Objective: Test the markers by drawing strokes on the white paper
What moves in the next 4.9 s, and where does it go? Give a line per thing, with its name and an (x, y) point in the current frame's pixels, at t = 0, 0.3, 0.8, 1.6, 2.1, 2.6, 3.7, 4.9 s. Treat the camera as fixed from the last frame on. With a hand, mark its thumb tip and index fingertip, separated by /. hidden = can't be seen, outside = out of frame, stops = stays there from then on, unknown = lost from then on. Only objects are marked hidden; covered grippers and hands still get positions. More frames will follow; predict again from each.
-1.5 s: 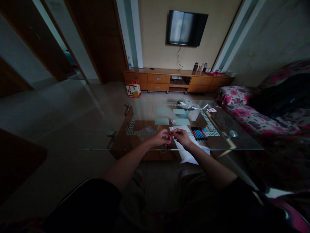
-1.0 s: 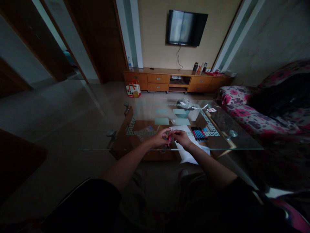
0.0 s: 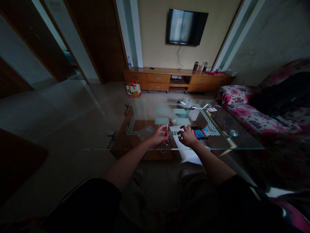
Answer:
left hand: (170, 138)/(169, 127) (170, 138)/(169, 127) (170, 138)/(169, 127) (170, 139)/(169, 128) (171, 142)/(171, 131) (169, 142)/(171, 132) (169, 145)/(173, 135) (169, 146)/(174, 136)
right hand: (180, 138)/(178, 134) (179, 138)/(178, 135) (179, 138)/(178, 136) (177, 133)/(176, 132) (177, 128)/(178, 127) (175, 135)/(177, 135) (178, 127)/(179, 126) (175, 130)/(176, 129)

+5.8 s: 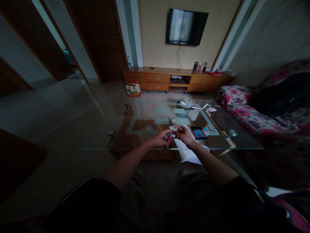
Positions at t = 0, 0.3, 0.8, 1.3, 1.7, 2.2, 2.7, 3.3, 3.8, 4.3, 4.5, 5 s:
black pen grip section: (177, 138) (177, 138) (177, 138) (177, 138) (177, 138) (177, 138) (178, 127) (176, 129) (175, 131) (173, 133) (172, 133) (171, 135)
left hand: (170, 145)/(172, 131) (170, 145)/(172, 131) (169, 143)/(171, 130) (166, 140)/(167, 127) (166, 140)/(167, 127) (167, 141)/(167, 128) (167, 144)/(170, 130) (167, 145)/(172, 134) (167, 145)/(172, 134) (167, 142)/(170, 139) (168, 141)/(170, 139) (170, 138)/(169, 139)
right hand: (174, 132)/(176, 128) (173, 132)/(175, 129) (176, 130)/(176, 127) (182, 131)/(180, 130) (177, 139)/(175, 138) (177, 139)/(176, 139) (178, 127)/(179, 124) (178, 127)/(180, 126) (177, 129)/(178, 127) (174, 131)/(176, 129) (174, 132)/(176, 130) (172, 134)/(174, 133)

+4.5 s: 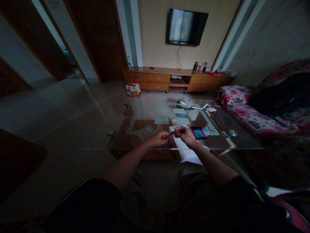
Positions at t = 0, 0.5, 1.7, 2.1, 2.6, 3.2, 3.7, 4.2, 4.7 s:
red marker pen body: (168, 137) (166, 136) (166, 137) (166, 136) (166, 136) (164, 135) (162, 132) stops
black pen grip section: (172, 133) (171, 135) (170, 137) (170, 136) (170, 136) (169, 135) (166, 130) stops
left hand: (168, 141)/(170, 139) (170, 138)/(169, 139) (167, 140)/(167, 139) (166, 139)/(167, 138) (166, 139)/(167, 138) (165, 137)/(166, 137) (166, 133)/(166, 133) stops
right hand: (174, 132)/(176, 130) (172, 134)/(174, 133) (171, 136)/(173, 138) (170, 137)/(171, 137) (171, 136)/(171, 139) (172, 133)/(173, 136) (185, 136)/(180, 131) (183, 135)/(179, 131) (183, 134)/(180, 132)

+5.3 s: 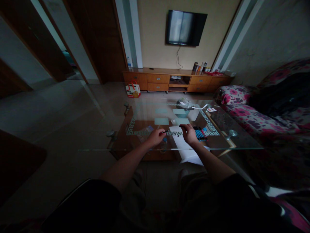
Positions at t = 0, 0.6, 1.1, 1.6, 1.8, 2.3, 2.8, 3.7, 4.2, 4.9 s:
black pen cap: (181, 126) (181, 126) (181, 126) (175, 130) (174, 130) (171, 133) (172, 134) (178, 129) stops
left hand: (166, 134)/(166, 136) (166, 134)/(166, 136) (166, 134)/(166, 136) (167, 135)/(167, 136) (166, 135)/(167, 136) (167, 136)/(167, 137) (169, 140)/(170, 135) (168, 137)/(167, 138) stops
right hand: (183, 128)/(181, 125) (181, 128)/(180, 127) (180, 128)/(179, 125) (175, 130)/(176, 128) (175, 131)/(175, 129) (173, 133)/(173, 132) (171, 137)/(171, 131) (179, 126)/(177, 127) stops

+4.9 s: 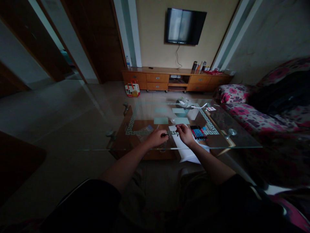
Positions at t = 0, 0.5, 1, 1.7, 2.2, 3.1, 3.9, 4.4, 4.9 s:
black pen cap: (177, 129) (177, 129) (178, 132) (173, 133) (171, 133) (170, 135) (171, 135) (170, 134) (173, 132)
left hand: (168, 136)/(166, 138) (166, 136)/(169, 132) (168, 134)/(169, 134) (166, 134)/(167, 136) (167, 136)/(167, 136) (168, 137)/(168, 138) (168, 137)/(168, 138) (169, 137)/(169, 137) (165, 137)/(169, 135)
right hand: (177, 126)/(176, 127) (178, 126)/(176, 127) (179, 136)/(177, 133) (175, 131)/(175, 131) (172, 133)/(171, 132) (171, 133)/(172, 139) (170, 135)/(170, 136) (171, 132)/(172, 139) (175, 129)/(174, 134)

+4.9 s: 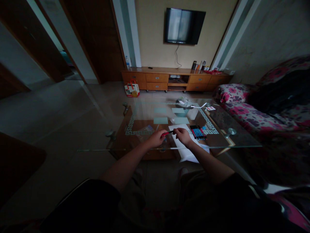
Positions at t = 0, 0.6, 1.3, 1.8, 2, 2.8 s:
red marker pen body: (166, 133) (173, 136) (172, 136) (171, 136) (181, 133) (193, 128)
black pen cap: (172, 131) (176, 130) (174, 129) (171, 128) (180, 125) hidden
left hand: (165, 137)/(169, 135) (169, 148)/(171, 140) (170, 147)/(171, 141) (170, 149)/(170, 139) (169, 147)/(170, 137) (169, 145)/(169, 141)
right hand: (174, 129)/(174, 134) (177, 127)/(176, 131) (173, 130)/(174, 131) (171, 134)/(171, 132) (181, 132)/(181, 130) (192, 132)/(192, 132)

